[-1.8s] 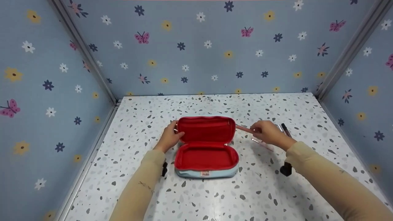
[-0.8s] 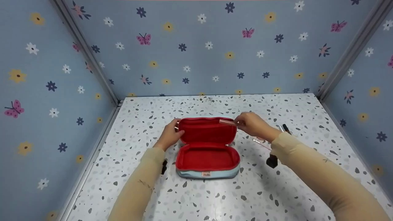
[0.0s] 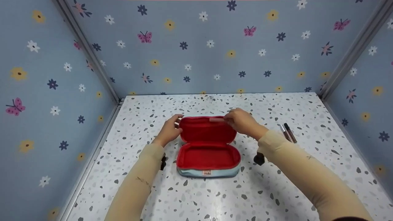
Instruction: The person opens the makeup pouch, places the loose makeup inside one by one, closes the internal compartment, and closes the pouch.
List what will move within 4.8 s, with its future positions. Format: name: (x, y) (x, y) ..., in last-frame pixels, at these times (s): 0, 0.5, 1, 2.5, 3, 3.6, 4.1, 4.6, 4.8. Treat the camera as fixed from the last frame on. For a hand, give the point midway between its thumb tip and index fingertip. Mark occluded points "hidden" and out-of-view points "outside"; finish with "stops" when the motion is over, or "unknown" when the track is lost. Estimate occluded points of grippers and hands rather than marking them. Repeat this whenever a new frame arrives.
pink lip pencil: (219, 120) (216, 119) (215, 122) hidden (205, 136) (206, 136) (209, 135) stops
right hand: (221, 119) (218, 114) (214, 116) (205, 125) (207, 125) (207, 124) (222, 119) (237, 120) (241, 120)

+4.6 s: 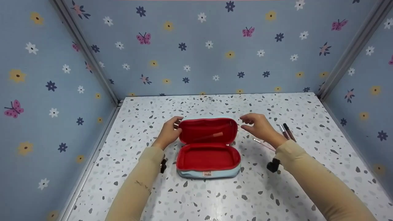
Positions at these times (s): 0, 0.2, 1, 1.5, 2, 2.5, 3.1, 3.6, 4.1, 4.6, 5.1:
thin pink makeup brush: (265, 145) (265, 145) (265, 145) (265, 145) (263, 144) (261, 143) (261, 144) (258, 139) (255, 134) (247, 131) (240, 127)
right hand: (236, 120) (240, 121) (252, 127) (258, 134) (259, 141) (259, 144) (260, 146) (257, 139) (253, 135) (248, 131) (239, 127)

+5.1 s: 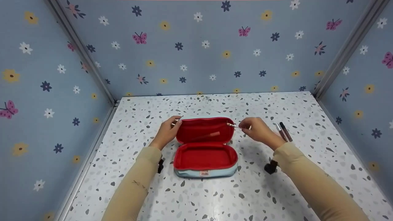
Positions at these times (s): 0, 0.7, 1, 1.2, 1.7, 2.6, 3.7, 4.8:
thin pink makeup brush: (236, 126) (227, 125) (223, 123) (221, 123) (213, 123) hidden (203, 133) (203, 135)
right hand: (236, 126) (225, 124) (222, 123) (220, 121) (213, 119) (203, 126) (202, 126) (205, 126)

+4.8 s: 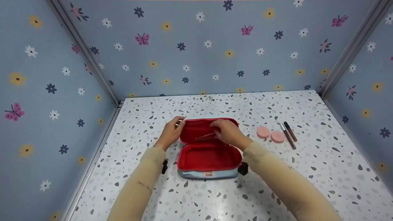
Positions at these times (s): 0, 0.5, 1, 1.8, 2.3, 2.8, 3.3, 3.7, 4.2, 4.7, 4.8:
right hand: (208, 126) (216, 125) (231, 121) (250, 120) (264, 123) (273, 125) (281, 131) (283, 135) (284, 138) stops

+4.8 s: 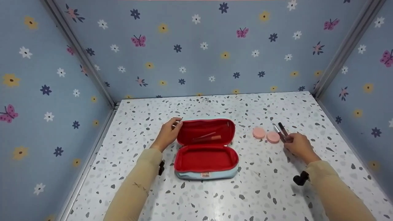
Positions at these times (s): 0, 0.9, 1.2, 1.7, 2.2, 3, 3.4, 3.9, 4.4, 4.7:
lip liner with silver cap: (280, 134) (277, 130) (273, 128) (266, 127) (260, 127) (246, 128) (240, 129) (233, 131) (224, 127) (220, 126)
right hand: (280, 140) (278, 133) (274, 131) (268, 131) (263, 130) (249, 130) (243, 130) (235, 130) (227, 127) (224, 123)

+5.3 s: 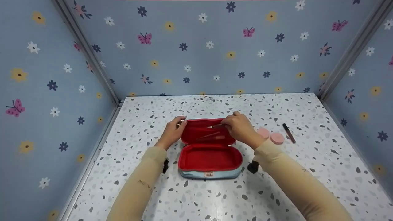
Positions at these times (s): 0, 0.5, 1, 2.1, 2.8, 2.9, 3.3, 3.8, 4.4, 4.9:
lip liner with silver cap: (219, 126) (209, 129) (205, 131) (207, 136) stops
right hand: (219, 122) (211, 124) (209, 126) (209, 128) (219, 124) (222, 124) (232, 123) (242, 122) (257, 122) (272, 122)

